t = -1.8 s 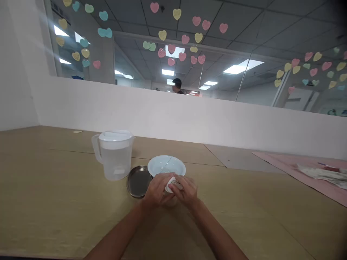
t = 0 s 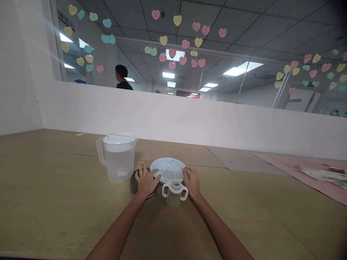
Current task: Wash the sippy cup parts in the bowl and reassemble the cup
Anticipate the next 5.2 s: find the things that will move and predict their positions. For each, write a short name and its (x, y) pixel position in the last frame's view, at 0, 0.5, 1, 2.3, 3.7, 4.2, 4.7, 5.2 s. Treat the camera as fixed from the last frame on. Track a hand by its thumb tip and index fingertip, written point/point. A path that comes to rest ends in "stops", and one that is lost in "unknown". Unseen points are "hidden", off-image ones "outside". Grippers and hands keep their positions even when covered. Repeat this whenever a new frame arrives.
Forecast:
translucent plastic pitcher: (119, 157) hidden hidden (138, 148) hidden hidden (119, 158) (119, 158)
yellow sponge brush with green handle: (191, 189) (191, 189) (191, 189) (191, 189) (191, 189) (191, 189) (190, 185) (188, 182)
right hand: (183, 171)/(181, 170) (191, 170)/(185, 175) (178, 184)/(180, 191) (178, 183)/(182, 194) (179, 183)/(183, 192) (190, 175)/(191, 180) (190, 179)/(190, 181) (188, 179)/(188, 181)

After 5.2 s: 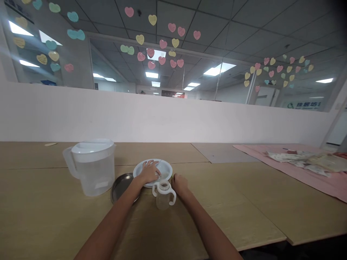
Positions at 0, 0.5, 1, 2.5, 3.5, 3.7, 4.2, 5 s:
straw with white weighted ball: hidden hidden (145, 174) (135, 168) (123, 169) (123, 174) hidden hidden
yellow sponge brush with green handle: (173, 182) (179, 165) (166, 160) (158, 169) (171, 167) (170, 170) (167, 172) (158, 175)
left hand: (156, 177)/(160, 177) (156, 176)/(156, 177) (146, 171)/(149, 171) (136, 167)/(137, 169) (122, 168)/(125, 168) (125, 172)/(127, 175) (128, 182)/(129, 181) (133, 175)/(133, 177)
right hand: (174, 179)/(174, 181) (183, 170)/(181, 172) (170, 169)/(167, 171) (168, 174)/(163, 170) (179, 173)/(174, 167) (178, 173)/(173, 168) (176, 174)/(171, 171) (170, 177)/(164, 173)

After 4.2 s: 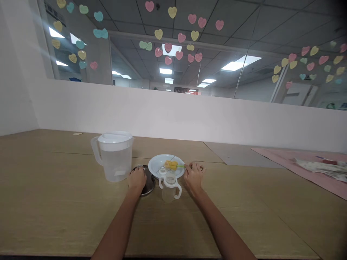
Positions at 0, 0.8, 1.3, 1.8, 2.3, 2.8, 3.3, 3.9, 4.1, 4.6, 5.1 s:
clear plastic cap: hidden (155, 170) (155, 161) (156, 162) (143, 158) (144, 168) (142, 170) (139, 172) stops
yellow sponge brush with green handle: (181, 167) (172, 169) (171, 163) (173, 164) (176, 165) (181, 165) (176, 169) (181, 169) (180, 169) stops
left hand: (143, 172)/(143, 171) (148, 167)/(147, 168) (157, 166)/(154, 156) (158, 166)/(156, 157) (142, 162)/(142, 153) (141, 170)/(144, 163) (148, 168)/(148, 163) (162, 172)/(162, 176) (164, 173)/(166, 176) (166, 173)/(169, 177) (168, 174)/(170, 175)
right hand: (189, 170)/(184, 166) (184, 172)/(177, 167) (185, 171)/(178, 164) (187, 171)/(181, 165) (189, 170)/(185, 166) (191, 169)/(187, 166) (186, 171)/(182, 169) (190, 170)/(187, 170) (190, 170)/(186, 171) (187, 171)/(184, 171) (189, 170)/(185, 168)

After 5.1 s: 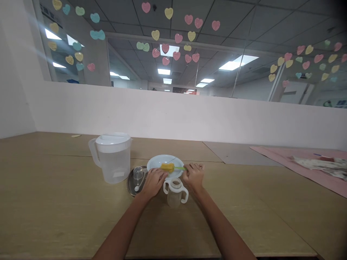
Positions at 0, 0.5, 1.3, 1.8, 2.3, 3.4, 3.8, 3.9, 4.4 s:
white screw collar ring: (161, 172) (161, 172) (161, 172) (161, 172) (161, 172) (155, 170) (156, 167) (157, 166) (159, 166)
clear silicone spout: hidden (155, 168) (151, 165) (145, 169) hidden hidden hidden hidden hidden
left hand: (167, 174)/(168, 175) (161, 167)/(158, 166) (152, 165)/(151, 164) (143, 165)/(148, 165) (145, 176)/(148, 178) (157, 170)/(156, 161) (157, 169)/(156, 167) (157, 169)/(156, 169) (158, 169)/(155, 162)

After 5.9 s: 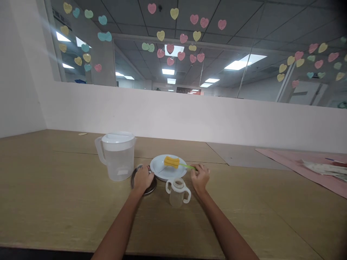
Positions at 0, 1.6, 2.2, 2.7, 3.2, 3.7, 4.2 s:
white screw collar ring: (150, 172) (151, 175) (150, 180) stops
left hand: (151, 173)/(149, 170) (153, 176)/(153, 175) (152, 179)/(150, 174) (152, 175)/(152, 178) (153, 175)/(153, 177) (146, 167)/(145, 165) (188, 195)/(186, 176)

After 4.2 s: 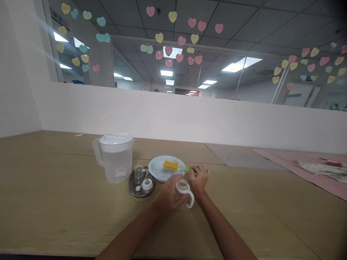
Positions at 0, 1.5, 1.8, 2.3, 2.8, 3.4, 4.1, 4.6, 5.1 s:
two-handled sippy cup body: (181, 193) (160, 169) (156, 166) (152, 165) (151, 163) (182, 191) (176, 191) stops
yellow sponge brush with green handle: (181, 168) (174, 170) (175, 166) (179, 166) (193, 168) (188, 177) (191, 184) stops
thin wire straw brush: hidden hidden hidden hidden (168, 166) (168, 166) (168, 166) (162, 169) (172, 143)
left hand: (187, 196)/(184, 177) (162, 173)/(168, 169) (159, 170)/(164, 164) (156, 168)/(161, 162) (157, 165)/(148, 155) (186, 202)/(181, 180) (155, 169)/(155, 169) (146, 176)/(144, 179) (143, 174)/(142, 175)
right hand: (193, 171)/(190, 170) (186, 176)/(181, 169) (188, 170)/(184, 167) (192, 168)/(189, 168) (201, 174)/(199, 172) (191, 179)/(190, 180) (191, 167)/(191, 174) (168, 168)/(166, 169) (173, 151)/(172, 151)

